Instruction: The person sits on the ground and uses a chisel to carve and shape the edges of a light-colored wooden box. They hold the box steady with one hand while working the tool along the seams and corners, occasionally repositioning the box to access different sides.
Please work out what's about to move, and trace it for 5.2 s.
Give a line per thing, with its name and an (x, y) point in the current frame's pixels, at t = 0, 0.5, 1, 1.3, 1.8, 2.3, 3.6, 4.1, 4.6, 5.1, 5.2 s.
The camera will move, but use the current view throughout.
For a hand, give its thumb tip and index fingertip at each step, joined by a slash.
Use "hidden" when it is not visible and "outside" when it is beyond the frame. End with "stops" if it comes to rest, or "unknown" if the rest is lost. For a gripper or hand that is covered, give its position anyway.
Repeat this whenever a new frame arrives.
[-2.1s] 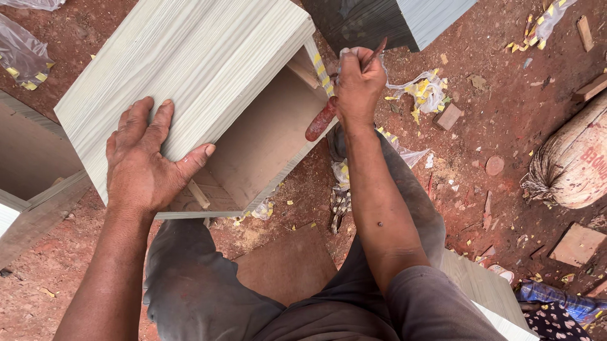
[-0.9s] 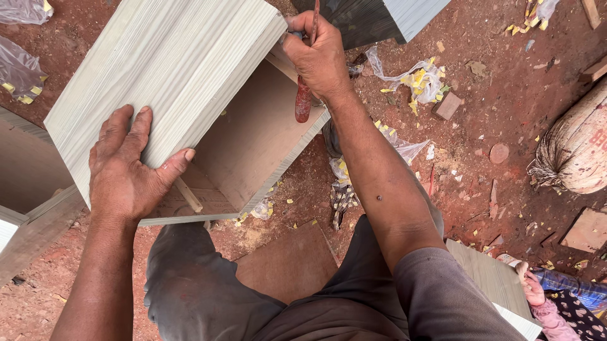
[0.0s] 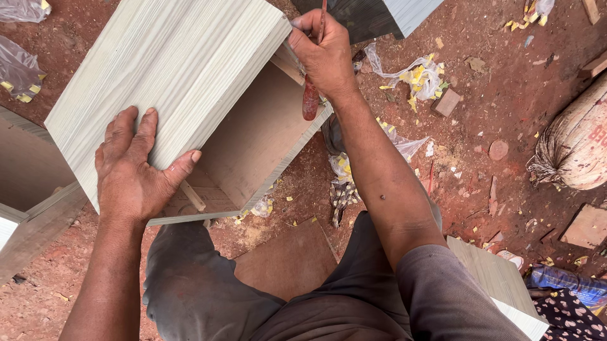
light wood-grain box: (190, 106) (187, 108) (187, 108) (188, 107) (185, 109) (184, 109) (186, 115) (185, 117) stops
red-handled chisel: (316, 64) (314, 68) (311, 97) (308, 110) (307, 109) (361, 145) (326, 132) (325, 130) (351, 145) (337, 140) (346, 141)
plastic strip with yellow tape: hidden (290, 42) (298, 57) (297, 60) (303, 72) (325, 89) (318, 96) (320, 99) (329, 106) (325, 105) (329, 107)
left hand: (201, 161)/(153, 117) (201, 161)/(153, 117) (203, 161)/(155, 117) (204, 161)/(156, 117) (207, 163)/(159, 119) (207, 164)/(157, 120) (213, 169)/(165, 126) (216, 171)/(169, 128) (218, 173)/(170, 130) stops
right hand: (293, 35)/(294, 33) (292, 38)/(292, 33) (308, 58)/(308, 58) (304, 58)/(304, 62) (306, 61)/(311, 67) (356, 103)/(358, 108) (319, 89)/(323, 90) (316, 88)/(321, 90) (338, 103)/(338, 103) (327, 104)/(329, 102) (336, 112)/(338, 112)

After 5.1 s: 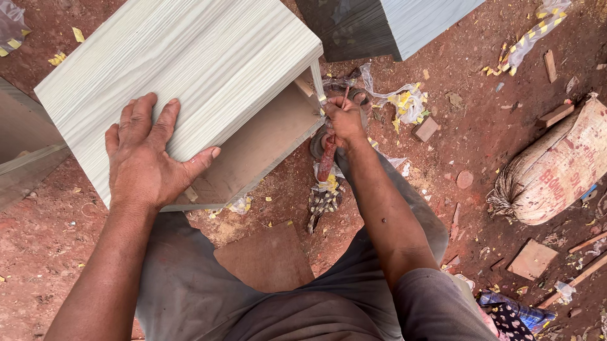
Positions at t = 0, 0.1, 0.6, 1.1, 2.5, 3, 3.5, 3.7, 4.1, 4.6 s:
light wood-grain box: (190, 99) (190, 96) (196, 98) (206, 102) hidden hidden hidden (166, 127) (162, 124) (161, 121)
red-handled chisel: (332, 140) (340, 143) (372, 181) (379, 177) (240, 204) (237, 215) (238, 219) (245, 210) (270, 199) (267, 195)
plastic strip with yellow tape: (324, 104) (328, 107) (362, 133) (371, 129) hidden hidden hidden hidden hidden hidden
right hand: (327, 104)/(329, 103) (334, 113)/(337, 113) (375, 146)/(375, 150) (381, 142)/(382, 146) (225, 204)/(232, 206) (223, 203)/(228, 210) (216, 204)/(223, 210) (228, 204)/(234, 211) (242, 202)/(247, 189) (238, 197)/(245, 195)

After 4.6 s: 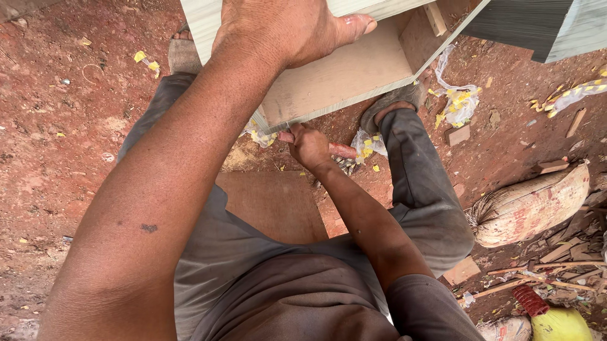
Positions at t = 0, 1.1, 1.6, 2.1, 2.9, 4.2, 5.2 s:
light wood-grain box: (322, 33) hidden hidden (325, 16) (373, 4) outside (231, 22)
red-handled chisel: (318, 145) (338, 131) (335, 143) (334, 132) (342, 140) (394, 63) (373, 61)
right hand: (287, 134)/(294, 134) (307, 124)/(311, 119) (308, 132)/(317, 122) (303, 126)/(307, 123) (316, 130)/(319, 127) (396, 39)/(410, 57) (345, 83)/(364, 89)

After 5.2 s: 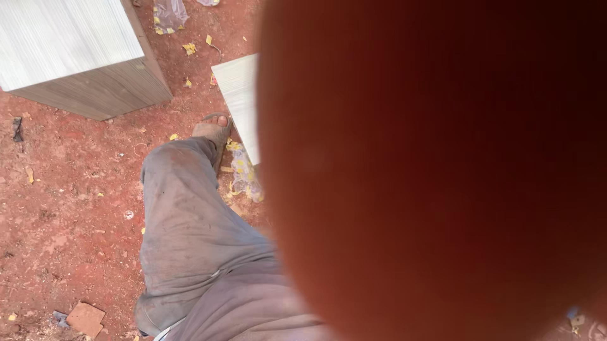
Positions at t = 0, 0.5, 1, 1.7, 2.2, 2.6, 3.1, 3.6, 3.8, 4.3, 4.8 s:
light wood-grain box: (243, 99) (300, 92) (299, 64) (276, 80) (277, 89) (274, 88) (275, 87) (274, 93) (275, 94) (273, 96) (270, 95)
red-handled chisel: (332, 109) (328, 113) (320, 87) (322, 172) (295, 194) (275, 210) (269, 194) (276, 202) (284, 204) (305, 187) (346, 191)
clear plastic film strip: hidden hidden hidden (314, 114) (288, 144) (283, 146) (277, 136) (285, 145) (290, 144) (315, 123) (361, 115)
left hand: (312, 42)/outside (228, 25)/(224, 5) (240, 160)/(229, 129) (259, 119)/(258, 73) (261, 123)/(262, 74) (260, 122)/(261, 72) (260, 125)/(260, 75) stops
right hand: (318, 125)/(333, 131) (318, 105)/(333, 116) (291, 129)/(302, 139) (310, 147)/(313, 154) (287, 171)/(286, 176) (280, 175)/(275, 181) (265, 166)/(268, 168) (287, 175)/(288, 176) (291, 177)/(293, 179) (311, 163)/(312, 164) (353, 160)/(349, 163)

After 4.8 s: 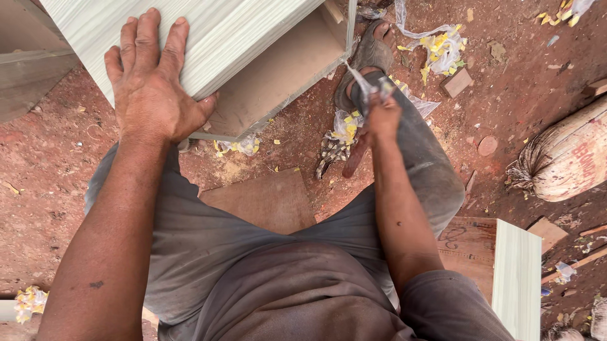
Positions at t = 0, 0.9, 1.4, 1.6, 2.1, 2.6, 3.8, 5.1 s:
light wood-grain box: (213, 45) (228, 54) (223, 52) (218, 49) (212, 42) (211, 40) (226, 44) (225, 55)
red-handled chisel: (365, 137) (286, 148) (275, 168) (272, 160) (288, 142) (269, 157) (325, 124) (326, 120)
clear plastic film strip: (362, 83) (279, 117) (279, 117) (279, 117) (279, 117) (279, 117) hidden hidden
right hand: (374, 92)/(368, 98) (273, 121)/(271, 126) (253, 134)/(257, 141) (256, 131)/(257, 136) (271, 108)/(269, 110) (254, 128)/(252, 130) (316, 118)/(318, 121) (301, 124)/(302, 114)

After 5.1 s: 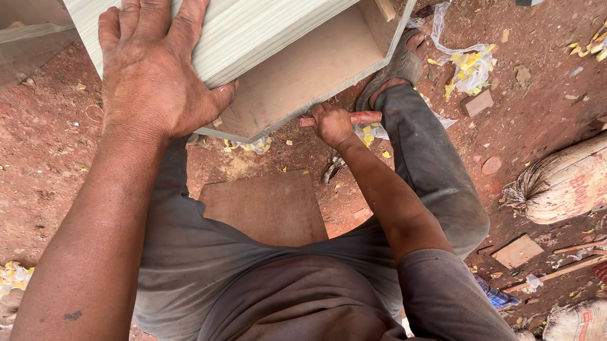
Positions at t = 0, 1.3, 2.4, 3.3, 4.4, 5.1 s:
light wood-grain box: (251, 47) (235, 43) (239, 45) (234, 45) (245, 10) (247, 13)
red-handled chisel: (341, 119) (319, 131) (313, 119) (339, 118) (293, 152) (283, 137)
left hand: (229, 89)/outside (221, 91)/outside (222, 92)/outside (221, 89)/outside (204, 57)/outside (216, 69)/outside
right hand: (315, 120)/(316, 110) (309, 121)/(312, 123) (307, 114)/(313, 106) (334, 110)/(330, 115) (302, 120)/(310, 103) (296, 112)/(304, 96)

